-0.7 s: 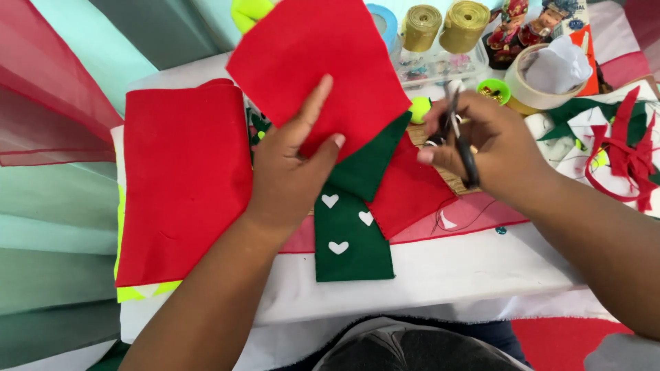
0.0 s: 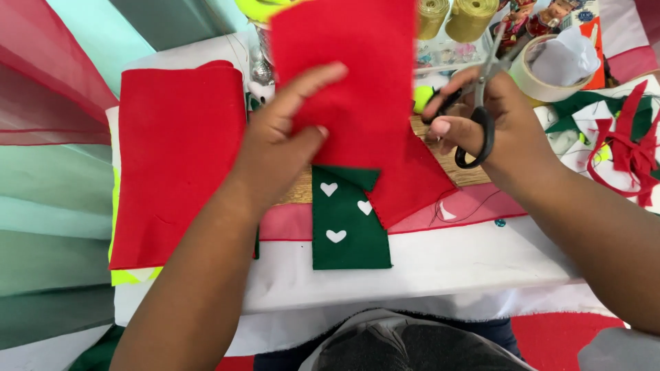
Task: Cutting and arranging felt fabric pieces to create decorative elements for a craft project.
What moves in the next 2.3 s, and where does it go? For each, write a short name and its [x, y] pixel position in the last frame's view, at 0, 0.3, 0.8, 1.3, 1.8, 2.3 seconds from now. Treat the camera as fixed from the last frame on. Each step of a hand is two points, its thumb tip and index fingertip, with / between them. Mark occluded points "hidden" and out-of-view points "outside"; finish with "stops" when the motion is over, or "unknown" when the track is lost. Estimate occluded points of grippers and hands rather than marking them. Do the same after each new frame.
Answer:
red felt square: [345, 77] [399, 118] [457, 76] [444, 81] [415, 88] [413, 92]
plain dark green felt piece: [351, 174] [356, 155] [362, 133] [386, 168] [385, 164] [385, 171]
black-handled scissors: [478, 103] [466, 108] [539, 70] [538, 80] [488, 86] [484, 93]
left hand: [316, 133]/[341, 70] [361, 132]/[352, 82] [332, 150]/[328, 126] [350, 160]/[378, 124] [355, 128]/[360, 100] [366, 136]/[357, 83]
right hand: [435, 123]/[447, 94] [430, 131]/[452, 97] [480, 90]/[525, 64] [478, 101]/[518, 21] [447, 108]/[476, 74] [443, 108]/[468, 63]

